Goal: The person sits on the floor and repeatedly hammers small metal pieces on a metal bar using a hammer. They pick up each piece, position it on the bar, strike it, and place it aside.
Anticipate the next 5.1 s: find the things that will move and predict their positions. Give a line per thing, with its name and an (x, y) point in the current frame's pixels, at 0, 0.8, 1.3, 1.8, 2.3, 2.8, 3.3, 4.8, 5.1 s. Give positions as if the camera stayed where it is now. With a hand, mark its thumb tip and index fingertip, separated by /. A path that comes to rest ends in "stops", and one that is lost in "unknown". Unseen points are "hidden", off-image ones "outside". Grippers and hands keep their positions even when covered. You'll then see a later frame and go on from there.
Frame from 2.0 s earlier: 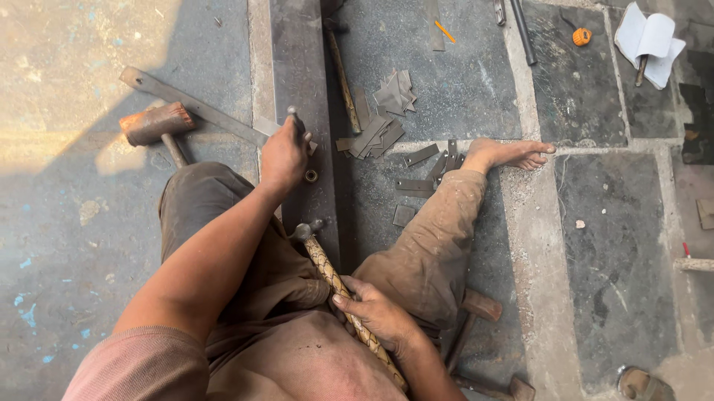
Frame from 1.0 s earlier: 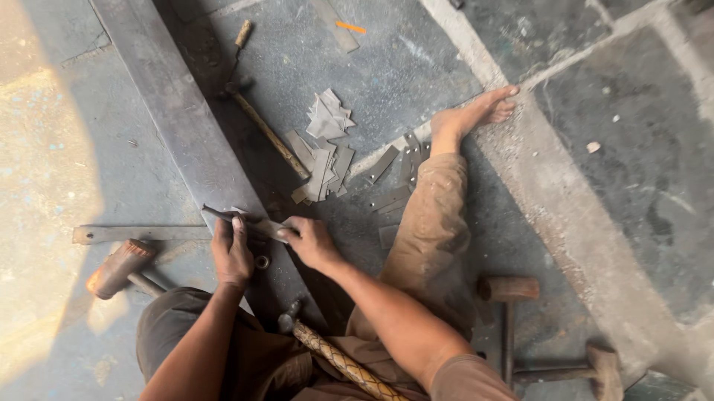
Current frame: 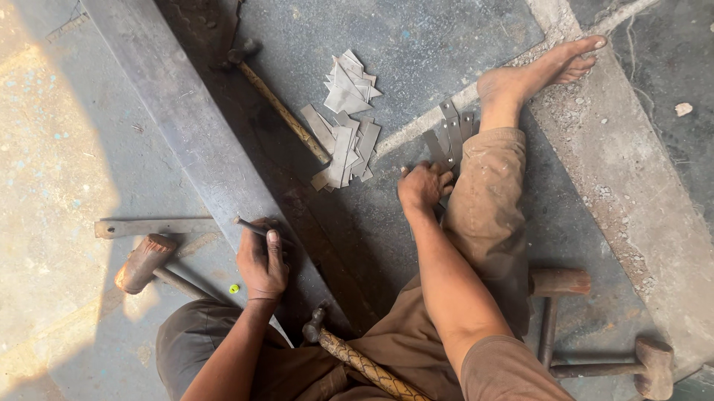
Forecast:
ball-peen hammer with patterned yellow handle: (359, 362) (359, 362) (359, 362) (359, 362) (359, 362) (359, 362) (359, 362) (392, 375) outside
steel punch: (252, 226) (253, 226) (215, 240) (247, 270) (228, 259) (240, 248) (245, 248) (265, 245) (279, 251)
small flat metal strip: hidden (352, 168) (327, 240) (323, 246) (324, 243) (322, 243) (321, 243) (316, 261) (316, 263)
left hand: (271, 229)/(270, 223) (273, 230)/(270, 229) (241, 240)/(232, 235) (267, 268)/(270, 262) (254, 264)/(239, 253) (262, 256)/(251, 245) (267, 258)/(257, 245) (277, 259)/(274, 251) (281, 264)/(278, 249)
right hand: (399, 170)/(418, 163) (363, 180)/(376, 172) (360, 237)/(354, 228) (340, 257)/(336, 232) (344, 254)/(341, 225) (345, 253)/(341, 227) (343, 252)/(339, 226) (376, 386)/(375, 331) outside

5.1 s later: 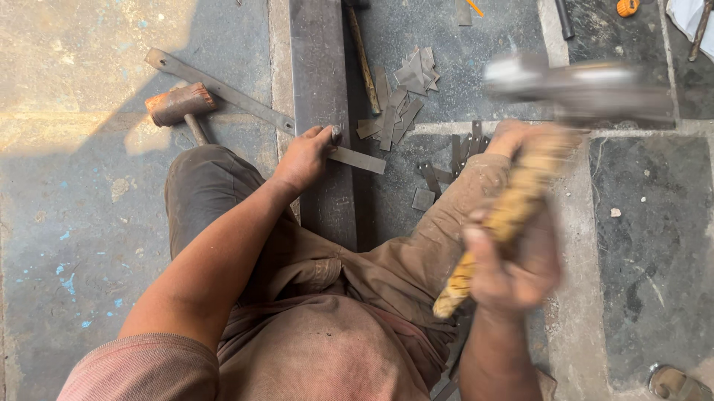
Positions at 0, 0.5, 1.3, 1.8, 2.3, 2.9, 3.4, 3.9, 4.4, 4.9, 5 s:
ball-peen hammer with patterned yellow handle: (524, 184) (385, 167) (391, 174) (414, 223) (369, 279) stops
steel punch: (335, 134) hidden hidden (302, 106) (303, 105) (308, 110) (306, 111) (302, 109) (298, 93) (291, 142) (287, 142)
small flat metal strip: hidden hidden hidden hidden hidden hidden hidden (386, 132) (398, 135) (369, 157) (367, 158)
left hand: (330, 146)/(334, 132) (325, 149)/(339, 130) (327, 152)/(342, 135) (321, 113)/(311, 107) (320, 115)/(304, 123) (316, 122)/(303, 125) (316, 123)/(301, 128) (312, 121)/(297, 127) (313, 103)/(301, 110) (313, 154)/(307, 151) (309, 151)/(304, 149)
right hand: (486, 234)/(520, 201) (403, 194)/(409, 160) (402, 202)/(411, 170) (401, 251)/(418, 209) (370, 240)/(375, 237) (349, 170)/(341, 155) (395, 174)/(403, 179) (384, 144)/(393, 146) (411, 150)/(413, 142) (386, 169)/(388, 153) (386, 168)/(386, 153)

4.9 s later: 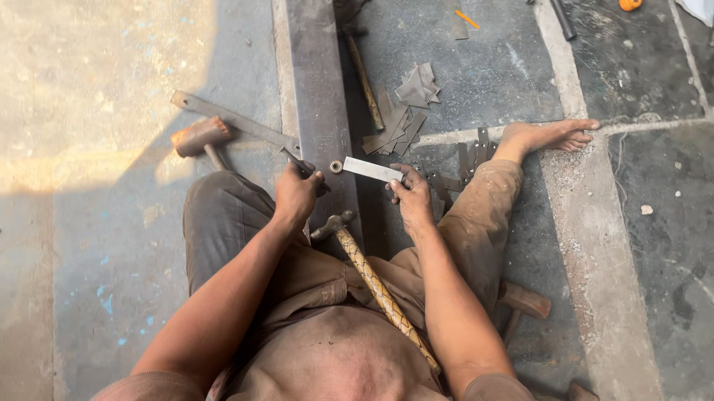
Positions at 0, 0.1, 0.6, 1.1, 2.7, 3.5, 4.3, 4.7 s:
ball-peen hammer with patterned yellow handle: (374, 284) (374, 284) (374, 284) (374, 284) (377, 284) (559, 203) (507, 207) (389, 183)
steel punch: (297, 162) (293, 162) (302, 137) (310, 140) (325, 142) (338, 155) stops
small flat metal strip: (373, 170) (371, 172) (358, 176) (357, 174) (357, 175) (359, 171) stops
left hand: (317, 171)/(312, 169) (315, 169)/(310, 167) (316, 147)/(310, 138) (323, 153)/(318, 145) (329, 160)/(328, 154) (331, 163)/(334, 156) (331, 164)/(335, 154) (327, 165)/(335, 145)
right hand: (390, 180)/(391, 165) (389, 179)/(388, 165) (377, 183)/(375, 170) (375, 183)/(375, 169) (364, 287)/(372, 250) (633, 267)/(693, 238) (583, 238)/(547, 220) (398, 211)/(407, 168)

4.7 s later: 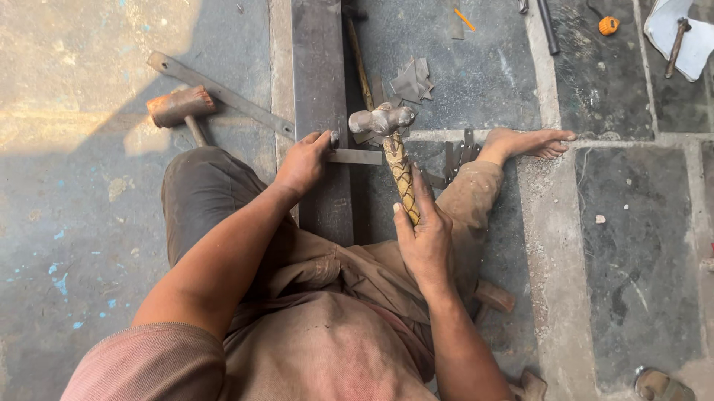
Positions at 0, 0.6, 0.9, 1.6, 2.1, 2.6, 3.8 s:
ball-peen hammer with patterned yellow handle: (402, 178) (362, 257) (352, 245) (362, 254) stops
steel punch: (334, 139) (305, 116) (309, 109) (313, 109) (287, 96) (320, 98) (322, 91)
small flat metal strip: (356, 157) (346, 115) (336, 109) (333, 140) (369, 139) (437, 155) (437, 155)
left hand: (321, 151)/(331, 131) (314, 124)/(314, 115) (309, 116)/(310, 108) (309, 123)/(308, 107) (314, 107)/(301, 104) (320, 111)/(308, 113) (320, 104)/(312, 111)
right hand: (398, 206)/(414, 164) (346, 260)/(359, 225) (337, 260)/(345, 243) (352, 149)/(363, 123) (384, 160)/(381, 158) (378, 165)/(376, 168) (408, 148)/(409, 147)

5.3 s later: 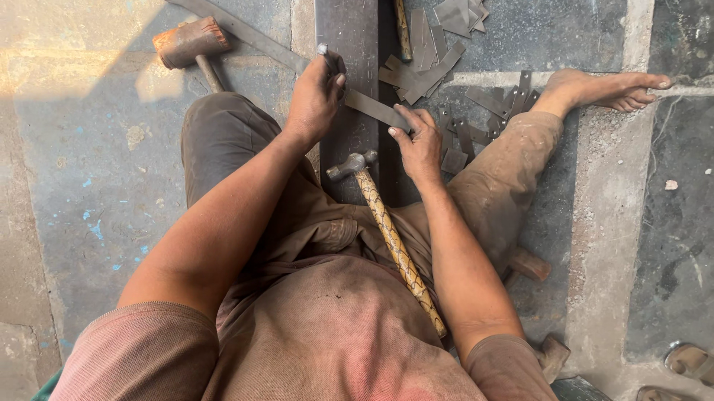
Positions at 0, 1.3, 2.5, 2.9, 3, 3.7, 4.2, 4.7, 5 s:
ball-peen hammer with patterned yellow handle: (390, 236) (390, 236) (395, 229) (662, 259) (683, 209) (690, 221) (425, 130) (419, 165) (381, 233)
steel punch: (328, 59) (342, 67) (347, 65) (358, 74) (363, 77) (361, 80) (366, 78) (355, 65) (350, 58)
small flat metal strip: (375, 109) (376, 111) (381, 111) (383, 112) (384, 113) (383, 113) (385, 111) (363, 58) (348, 19)
left hand: (343, 76)/(339, 65) (353, 88)/(349, 81) (354, 86)/(352, 81) (357, 89)/(358, 80) (357, 92)/(362, 80) (358, 93)/(361, 81) (357, 90)/(367, 78) (355, 77)/(359, 65) (348, 69)/(349, 51)
right hand: (389, 130)/(397, 104) (388, 131)/(393, 106) (378, 226)/(391, 191) (701, 275)/outside outside outside (417, 159)/(445, 116) (409, 177)/(425, 136) (377, 231)/(371, 206)

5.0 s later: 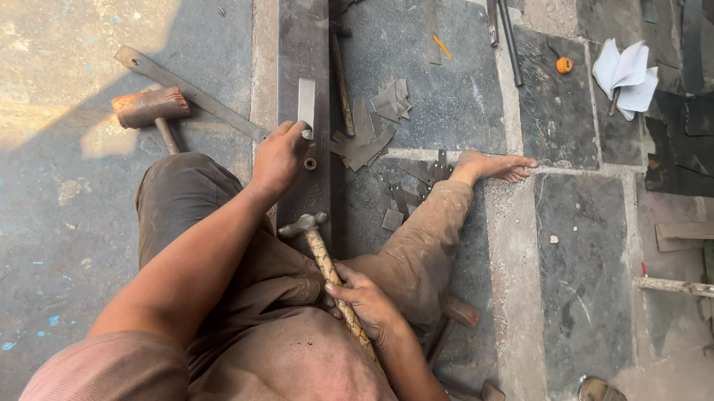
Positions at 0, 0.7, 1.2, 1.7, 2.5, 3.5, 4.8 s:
steel punch: (306, 135) (301, 126) (314, 146) (298, 128) (289, 109) (254, 142) (308, 192)
small flat metal strip: (306, 106) (307, 122) (365, 187) (417, 195) stops
small flat metal strip: hidden hidden hidden hidden (369, 157) (309, 189) (332, 201)
left hand: (304, 143)/(305, 129) (310, 151)/(290, 143) (328, 153)/(308, 154) (308, 133)/(288, 139) (304, 111)/(298, 117) (278, 170)/(260, 154) (312, 212)/(298, 197)
right hand: (330, 284)/(323, 262) (350, 218)/(360, 208) (361, 185)/(359, 183) (353, 180)/(355, 190) (370, 175)/(369, 177) (329, 197)/(328, 197) (359, 192)/(352, 199)

